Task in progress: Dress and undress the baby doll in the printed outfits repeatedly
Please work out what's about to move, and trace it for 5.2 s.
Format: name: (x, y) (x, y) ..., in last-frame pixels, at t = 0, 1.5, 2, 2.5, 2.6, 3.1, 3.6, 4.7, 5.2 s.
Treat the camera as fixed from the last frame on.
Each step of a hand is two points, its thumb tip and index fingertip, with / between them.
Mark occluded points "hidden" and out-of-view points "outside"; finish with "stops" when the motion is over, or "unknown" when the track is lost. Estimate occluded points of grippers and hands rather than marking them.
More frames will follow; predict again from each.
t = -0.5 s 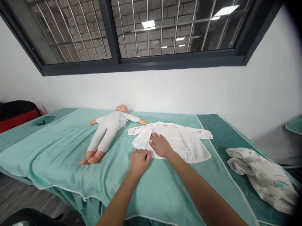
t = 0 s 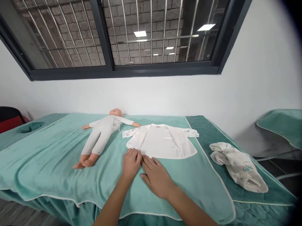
baby doll with white cloth body: (107, 127) (114, 123) (161, 130) (165, 131) (164, 131) (163, 134) (165, 134) (165, 134) (162, 131)
white printed baby shirt: (161, 141) (161, 141) (161, 141) (161, 141) (161, 141) (149, 149) (148, 147) (148, 147) (145, 144)
left hand: (139, 151)/(139, 158) (107, 123)/(114, 129) (154, 129)/(157, 130) unknown

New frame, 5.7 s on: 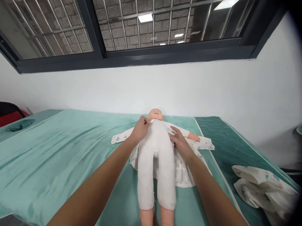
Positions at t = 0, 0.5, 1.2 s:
left hand: (150, 123)/(149, 124) (159, 124)/(162, 122) (186, 138)/(191, 137)

